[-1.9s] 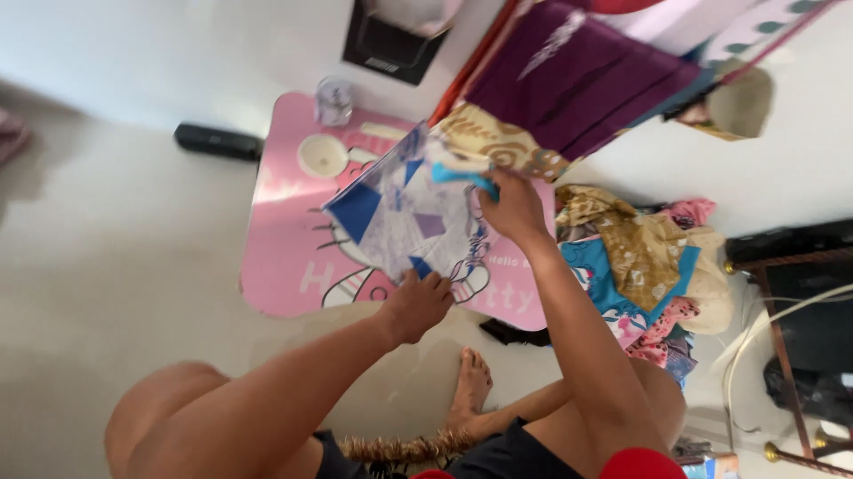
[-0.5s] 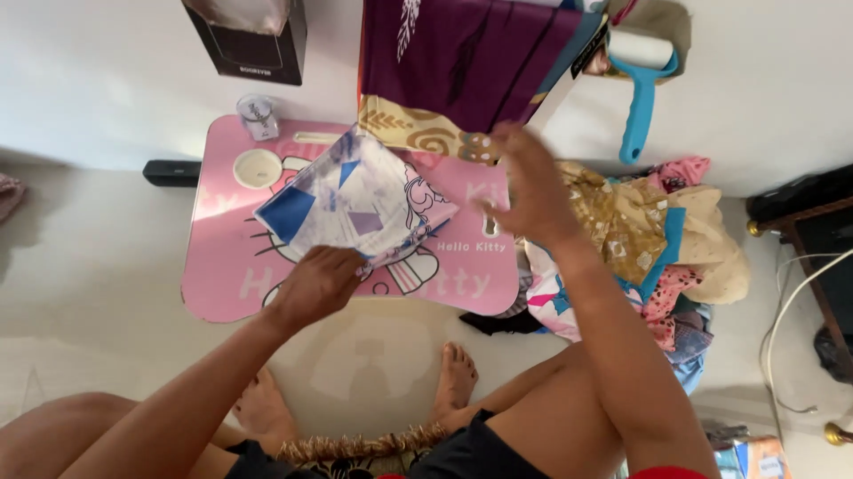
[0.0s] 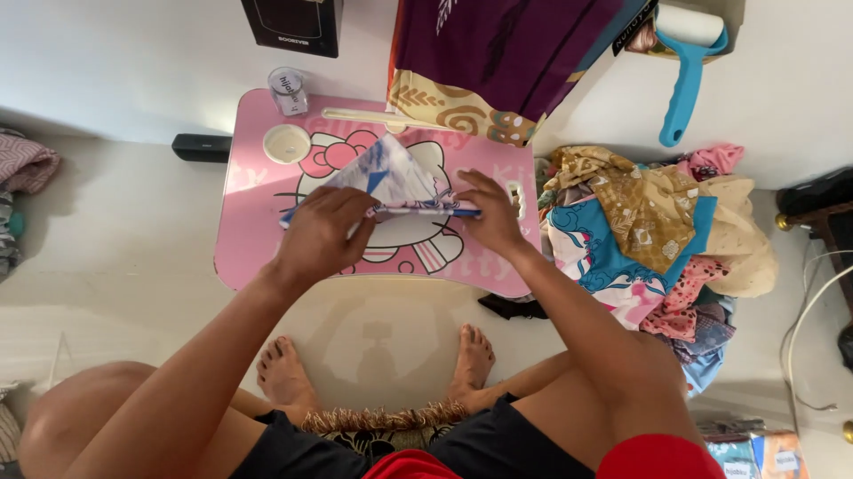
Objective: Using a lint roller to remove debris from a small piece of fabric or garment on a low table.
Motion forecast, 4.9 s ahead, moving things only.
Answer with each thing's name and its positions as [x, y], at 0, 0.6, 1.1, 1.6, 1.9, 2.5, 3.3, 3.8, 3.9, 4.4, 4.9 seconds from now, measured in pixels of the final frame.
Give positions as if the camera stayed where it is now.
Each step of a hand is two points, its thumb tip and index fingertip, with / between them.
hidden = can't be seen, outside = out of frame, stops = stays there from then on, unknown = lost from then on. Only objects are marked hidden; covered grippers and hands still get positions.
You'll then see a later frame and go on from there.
blue and purple patterned cloth: [384, 184] [400, 222] [396, 225] [390, 226] [387, 209] [386, 203] [421, 191] [404, 203] stops
blue lint roller: [689, 67] [689, 67] [689, 67] [689, 67] [689, 67] [689, 67] [689, 67] [689, 67] [689, 67] [704, 56] [529, 181]
left hand: [373, 212]/[377, 207] [275, 196]/[284, 199] [328, 153]/[307, 128] [370, 231]/[357, 195] [362, 210]/[346, 179] [393, 265]/[358, 239] [381, 291]/[383, 249] [384, 304]/[378, 273] [386, 305]/[381, 272] [381, 306]/[386, 284] [398, 303]/[394, 284]
right hand: [459, 215]/[454, 199] [516, 219]/[522, 200] [474, 165]/[483, 157] [416, 245]/[429, 207] [425, 213]/[433, 174] [447, 205]/[451, 177] [469, 245]/[472, 212] [674, 130]/[683, 121] [686, 118]/[711, 106] [672, 111]/[713, 65] [566, 234]/[565, 180]

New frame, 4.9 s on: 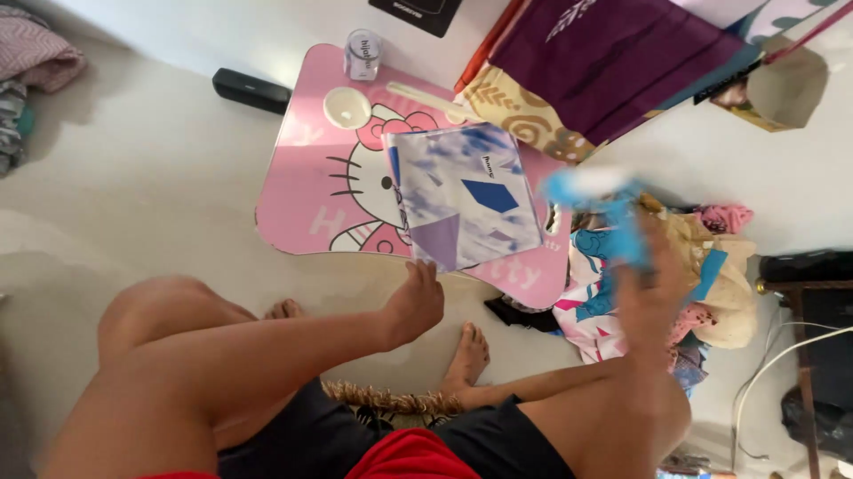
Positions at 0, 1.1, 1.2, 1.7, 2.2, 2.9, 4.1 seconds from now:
blue lint roller: [613, 213] [428, 233] [420, 235] [395, 183] [401, 200] [478, 192] [413, 163]
left hand: [425, 295]/[425, 275] [436, 301]/[430, 279] [439, 303]/[429, 281] [439, 311]/[439, 286] [439, 298]/[447, 282] [423, 233]/[416, 189] [431, 282]/[438, 265]
right hand: [626, 269]/[644, 219] [455, 266]/[444, 231] [445, 265]/[435, 233] [421, 214]/[413, 181] [421, 228]/[416, 199] [496, 227]/[501, 191] [433, 196]/[430, 160]

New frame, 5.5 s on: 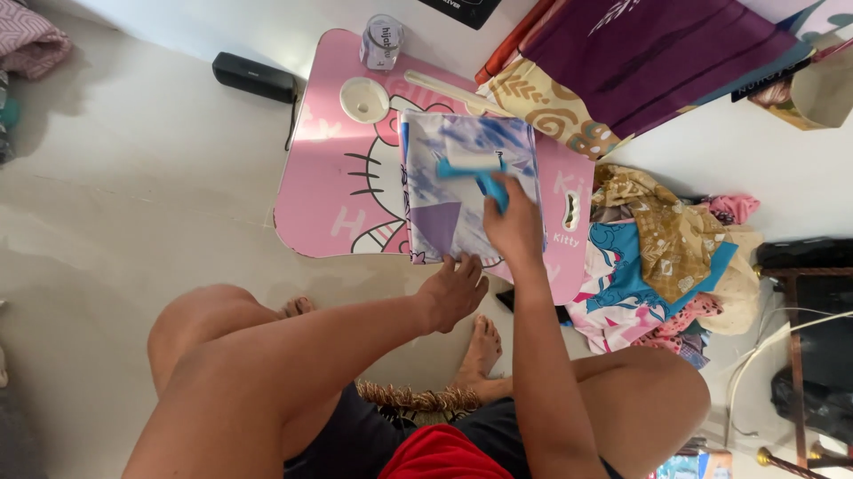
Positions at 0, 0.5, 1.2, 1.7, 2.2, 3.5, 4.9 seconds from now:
blue lint roller: [482, 177] [512, 242] [512, 168] [521, 187] [527, 235] [466, 232] [489, 194]
left hand: [445, 312]/[480, 277] [445, 301]/[478, 273] [454, 291]/[483, 270] [448, 296]/[487, 274] [468, 291]/[473, 279] [442, 239]/[427, 229] [434, 308]/[470, 263]
right hand: [490, 201]/[491, 178] [516, 268]/[520, 242] [522, 194]/[528, 170] [527, 212]/[532, 189] [531, 260]/[537, 238] [494, 247]/[479, 224] [519, 213]/[510, 187]

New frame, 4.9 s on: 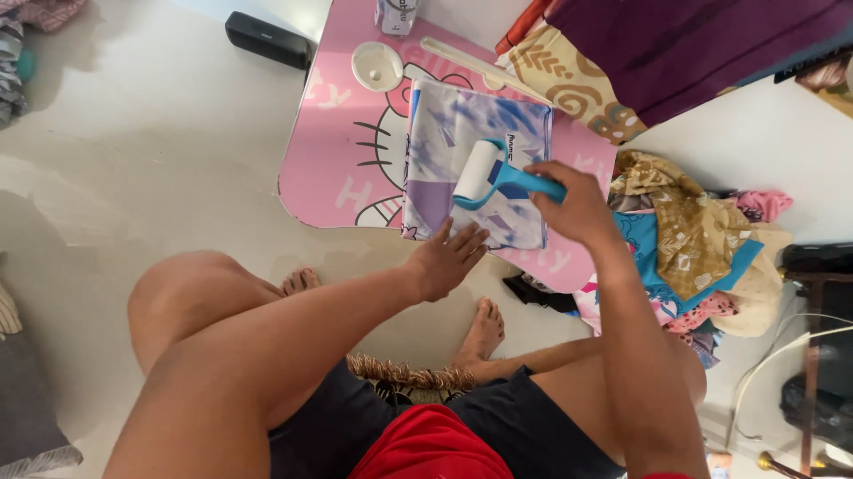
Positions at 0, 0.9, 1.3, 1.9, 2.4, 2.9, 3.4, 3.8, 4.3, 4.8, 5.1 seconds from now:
blue lint roller: [504, 176] [433, 203] [422, 125] [427, 121] [463, 209] [485, 103] [521, 207] [532, 113] [532, 210] [537, 131] [511, 199]
left hand: [439, 291]/[479, 247] [435, 289]/[452, 273] [426, 291]/[455, 275] [397, 316]/[449, 285] [409, 322]/[461, 289] [399, 319]/[433, 285] [459, 293]/[496, 270] [461, 303]/[515, 265] [461, 298]/[506, 264] [457, 269]/[470, 256] [428, 239]/[422, 228]
right hand: [534, 198]/[527, 169] [447, 238]/[449, 207] [436, 146]/[440, 128] [436, 143]/[442, 128] [476, 242]/[480, 216] [492, 121]/[496, 105] [521, 239]/[528, 216] [535, 135]/[540, 118] [532, 240]/[538, 216] [550, 158]/[550, 125] [534, 216]/[522, 196]

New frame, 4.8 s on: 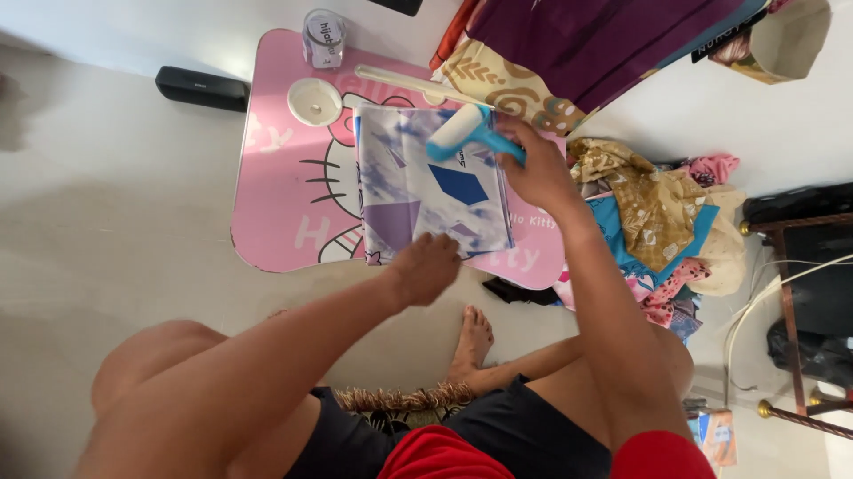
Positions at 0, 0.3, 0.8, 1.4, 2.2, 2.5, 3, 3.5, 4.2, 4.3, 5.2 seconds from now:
blue and purple patterned cloth: [433, 184] [430, 176] [421, 177] [422, 185] [438, 186] [437, 185] [426, 183] [430, 189] [441, 177] [447, 163] [449, 214]
blue lint roller: [478, 134] [464, 205] [540, 219] outside [790, 105] stops
left hand: [434, 280]/[444, 264] [400, 257]/[392, 247] [397, 256]/[395, 230] [397, 261]/[387, 233] [411, 231]/[392, 232] [384, 194]/[380, 179] [367, 165]/[347, 144] [370, 131]/[351, 118] [376, 112]/[366, 98] [384, 98]/[376, 89] [379, 263]/[381, 250]
right hand: [499, 157]/[493, 126] [494, 217]/[478, 199] [568, 234]/[556, 213] outside [774, 140]/outside [694, 141]/[718, 124] [491, 165]/[505, 149] [490, 133]/[495, 131] [524, 132]/[532, 116] [531, 127]/[544, 112] [515, 278]/[518, 277]

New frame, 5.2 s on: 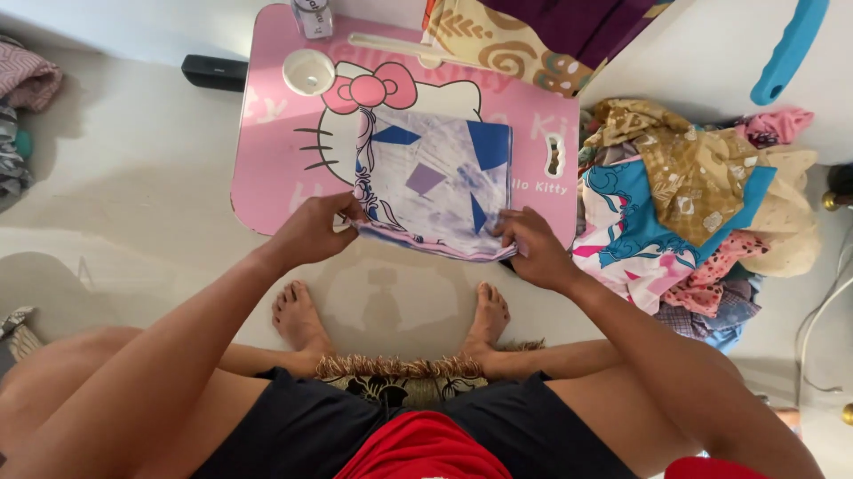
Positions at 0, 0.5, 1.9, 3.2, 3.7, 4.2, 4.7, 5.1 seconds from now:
blue and purple patterned cloth: [435, 184] [432, 184] [426, 160] [423, 151] [424, 151] [417, 148] [417, 148] [418, 136]
left hand: [356, 233]/[358, 220] [354, 227]/[350, 214] [349, 166]/[361, 146] [354, 169]/[349, 128] [354, 166]/[336, 126] [384, 167]/[363, 124] [386, 167]/[358, 124] [371, 167]/[343, 131]
right hand: [507, 250]/[507, 247] [507, 242]/[505, 230] [495, 183]/[483, 158] [499, 168]/[497, 118] [497, 169]/[510, 128] [454, 167]/[466, 126] [482, 158]/[510, 117] [656, 96]/[659, 72]

